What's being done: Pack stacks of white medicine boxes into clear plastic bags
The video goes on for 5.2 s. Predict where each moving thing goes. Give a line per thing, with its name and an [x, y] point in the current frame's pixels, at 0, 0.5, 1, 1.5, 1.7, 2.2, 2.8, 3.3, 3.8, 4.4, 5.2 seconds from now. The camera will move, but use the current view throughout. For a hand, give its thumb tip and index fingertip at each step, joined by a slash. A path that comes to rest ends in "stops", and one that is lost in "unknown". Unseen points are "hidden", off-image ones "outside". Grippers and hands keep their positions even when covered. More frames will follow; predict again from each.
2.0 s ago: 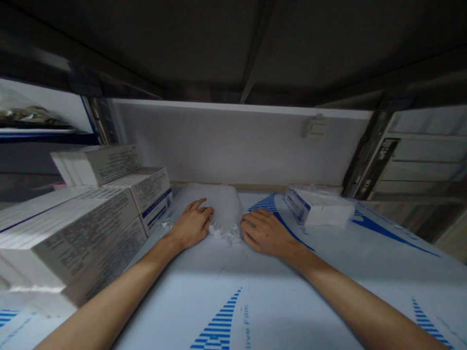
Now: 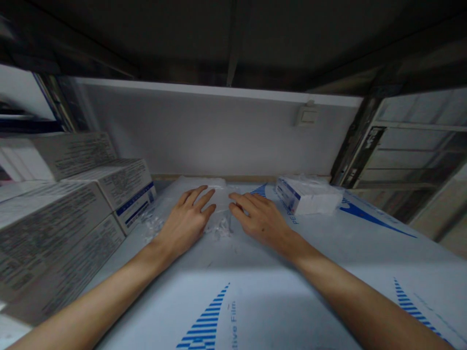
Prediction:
clear plastic bag: [216, 201] [215, 201] [222, 199] [220, 199] [222, 199] [222, 198] [222, 201] [222, 200] [223, 198] [226, 198] [227, 206]
left hand: [204, 212]/[215, 208] [198, 207]/[213, 194] [193, 207]/[215, 188] [190, 208]/[205, 205] [193, 209]/[208, 206] [198, 211]/[207, 208] [207, 210]/[208, 196] [194, 208]/[206, 204] [198, 208]/[208, 204] [211, 208]/[210, 202] [201, 207]/[205, 204]
right hand: [236, 209]/[231, 210] [235, 215]/[234, 221] [249, 208]/[237, 204] [244, 209]/[240, 210] [245, 208]/[240, 209] [246, 210]/[240, 210] [250, 209]/[242, 208] [251, 209]/[242, 203] [252, 209]/[242, 202] [256, 209]/[242, 205] [253, 207]/[247, 208]

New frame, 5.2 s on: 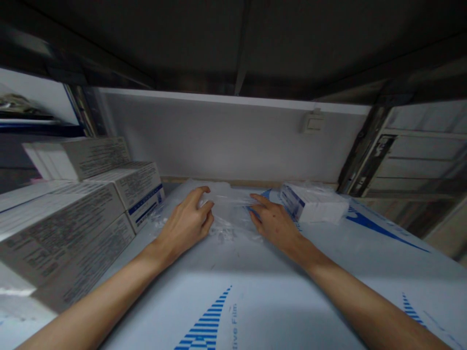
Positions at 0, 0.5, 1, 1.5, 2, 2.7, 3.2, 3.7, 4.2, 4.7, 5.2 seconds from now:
clear plastic bag: [231, 209] [230, 209] [232, 208] [245, 210] [272, 252] [269, 255] [276, 262] stops
left hand: [207, 209]/[211, 206] [203, 207]/[206, 208] [204, 206]/[212, 202] [216, 210]/[219, 197] [242, 264]/[245, 240] [257, 281]/[250, 239] [272, 295]/[268, 251] [266, 311]/[262, 250] [272, 304]/[267, 252] stops
right hand: [257, 211]/[251, 212] [258, 212]/[254, 213] [269, 215]/[252, 197] [266, 216]/[258, 201] [308, 268]/[283, 241] [298, 275]/[273, 237] [289, 266]/[272, 241] [300, 308]/[272, 243] [288, 275]/[271, 243] [290, 280]/[274, 253] [287, 277]/[271, 253]

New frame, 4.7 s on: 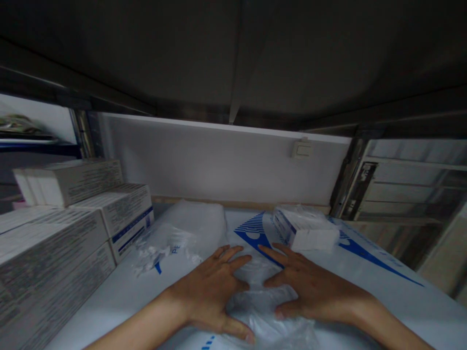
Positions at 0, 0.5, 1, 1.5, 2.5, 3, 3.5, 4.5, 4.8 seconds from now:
clear plastic bag: [265, 307] [263, 306] [265, 305] [263, 310] [262, 320] stops
stack of white medicine boxes: [42, 257] [42, 257] [42, 257] [42, 257] [90, 235] [174, 279] [262, 271] [273, 280] [268, 280]
left hand: outside/[252, 291] outside/[253, 291] outside/[255, 292] [241, 308]/[246, 284] outside unknown
right hand: [279, 326]/[263, 291] [276, 322]/[260, 290] [272, 315]/[262, 286] [267, 277]/[260, 273] [93, 245]/[40, 214] [191, 289]/[179, 227] [315, 285]/[294, 291] [299, 314]/[281, 252] [287, 309]/[278, 257]

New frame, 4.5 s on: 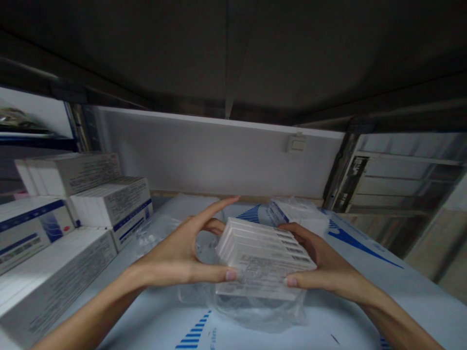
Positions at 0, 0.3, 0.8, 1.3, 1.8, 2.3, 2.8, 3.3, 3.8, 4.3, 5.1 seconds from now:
clear plastic bag: [259, 301] [259, 301] [259, 279] [262, 253] [257, 259] [258, 274] [258, 273] [256, 271] [253, 272] [251, 270] [251, 269]
stack of white medicine boxes: [264, 258] [261, 261] [258, 273] stops
left hand: [235, 276]/[236, 198] [234, 288]/[246, 218] [208, 266]/[210, 268] [244, 214]/[253, 195] [232, 208]/[228, 219] [265, 249]/[267, 240] [265, 234]/[261, 239] [260, 223]/[251, 224] [264, 231]/[255, 229] [251, 217]/[247, 222] [252, 217]/[246, 222]
right hand: [287, 285]/[273, 236] [278, 286]/[271, 242] [299, 278]/[278, 232] [278, 203]/[282, 196] [261, 213]/[268, 207] [249, 232]/[247, 229] [252, 229]/[255, 224] [262, 226]/[264, 228] [249, 241]/[259, 227] [264, 226]/[264, 229] [255, 235]/[258, 222]

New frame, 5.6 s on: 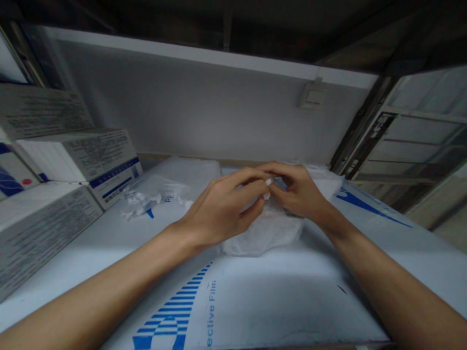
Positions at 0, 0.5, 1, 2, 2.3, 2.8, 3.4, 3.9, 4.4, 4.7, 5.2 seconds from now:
clear plastic bag: [264, 229] [264, 223] [269, 224] [277, 222] [277, 223] [278, 223] [278, 223] [279, 222] [279, 222] [281, 220] [265, 227]
left hand: [262, 197]/[274, 196] [254, 191]/[259, 194] [262, 206]/[262, 209] [273, 222]/[269, 229] [274, 225]/[267, 233] [274, 227]/[265, 236] [274, 230]/[265, 237] [272, 230]/[266, 238] [275, 234]/[266, 239] [280, 237]/[267, 244] [259, 201]/[257, 202]
right hand: [258, 183]/[249, 176] [267, 175]/[267, 168] [266, 175]/[266, 168] [264, 181]/[269, 176] [265, 182]/[269, 177] [265, 189]/[266, 182] [264, 190]/[266, 186] [265, 191]/[265, 187] [264, 191]/[265, 187] [264, 188]/[265, 185] [279, 240]/[253, 196]

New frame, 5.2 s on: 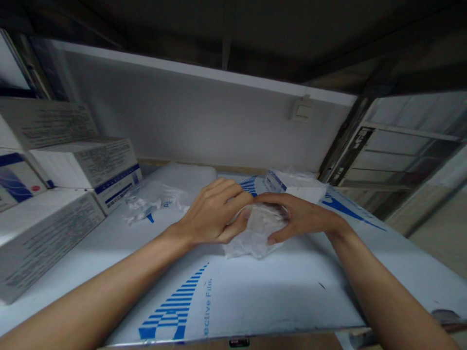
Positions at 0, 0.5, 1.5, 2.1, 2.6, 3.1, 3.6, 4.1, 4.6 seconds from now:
clear plastic bag: [255, 231] [273, 210] [268, 187] [270, 186] [269, 186] [263, 183] stops
stack of white medicine boxes: [257, 231] [276, 210] [270, 187] [271, 187] [269, 187] [264, 185] stops
left hand: [250, 209]/[248, 210] [253, 211]/[250, 213] [254, 236]/[262, 221] [253, 236]/[253, 228] [252, 231]/[252, 224] [210, 195]/[213, 194] [192, 200]/[195, 199] [191, 194]/[189, 197] [186, 182]/[191, 176]
right hand: [267, 243]/[245, 203] [275, 224]/[283, 189] [263, 194]/[264, 180] [279, 193]/[277, 182] [279, 193]/[277, 181] [252, 183]/[247, 174] [222, 203]/[218, 200] [220, 205]/[216, 201] [223, 202]/[219, 199]

